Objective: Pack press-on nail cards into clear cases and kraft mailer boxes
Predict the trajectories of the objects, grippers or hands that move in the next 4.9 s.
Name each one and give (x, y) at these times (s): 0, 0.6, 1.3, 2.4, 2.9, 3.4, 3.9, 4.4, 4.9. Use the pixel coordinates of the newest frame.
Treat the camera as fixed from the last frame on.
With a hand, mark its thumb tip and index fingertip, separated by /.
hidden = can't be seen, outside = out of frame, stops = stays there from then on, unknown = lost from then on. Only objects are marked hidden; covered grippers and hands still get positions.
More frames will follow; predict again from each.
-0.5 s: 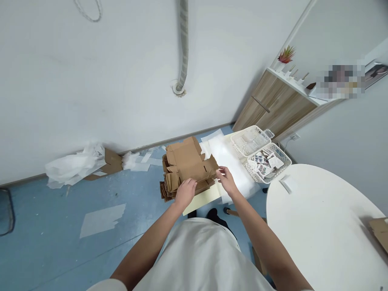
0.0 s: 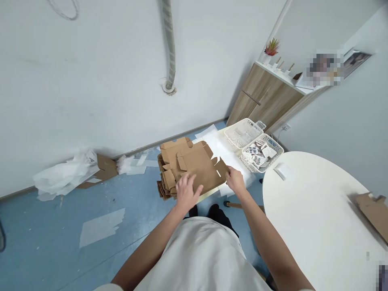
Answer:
kraft cardboard mailer box blank: (201, 167) (258, 184) (327, 246) (320, 236) (320, 231) (319, 231) (304, 226) (308, 227) (303, 226)
left hand: (201, 187)/(196, 176) (231, 190)/(230, 177) (293, 225)/(291, 214) (290, 235)/(299, 240) (296, 235)/(316, 222) (293, 230)/(314, 226) (279, 212)/(284, 203) (294, 227)/(293, 215) (282, 214)/(282, 212)
right hand: (228, 173)/(224, 168) (292, 215)/(287, 204) outside/(350, 287) (352, 270)/(359, 272) (343, 246)/(335, 239) (310, 258)/(329, 241) (297, 253)/(316, 237) (292, 249)/(309, 233) (291, 253)/(309, 233)

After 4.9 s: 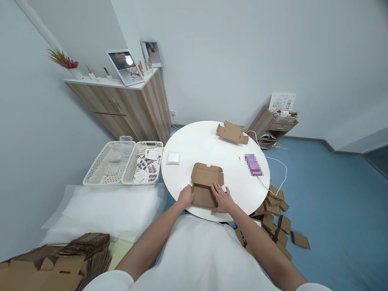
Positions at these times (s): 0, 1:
left hand: (191, 194)/(192, 191) (205, 207)/(199, 181)
right hand: (212, 214)/(211, 186) (226, 199)/(225, 188)

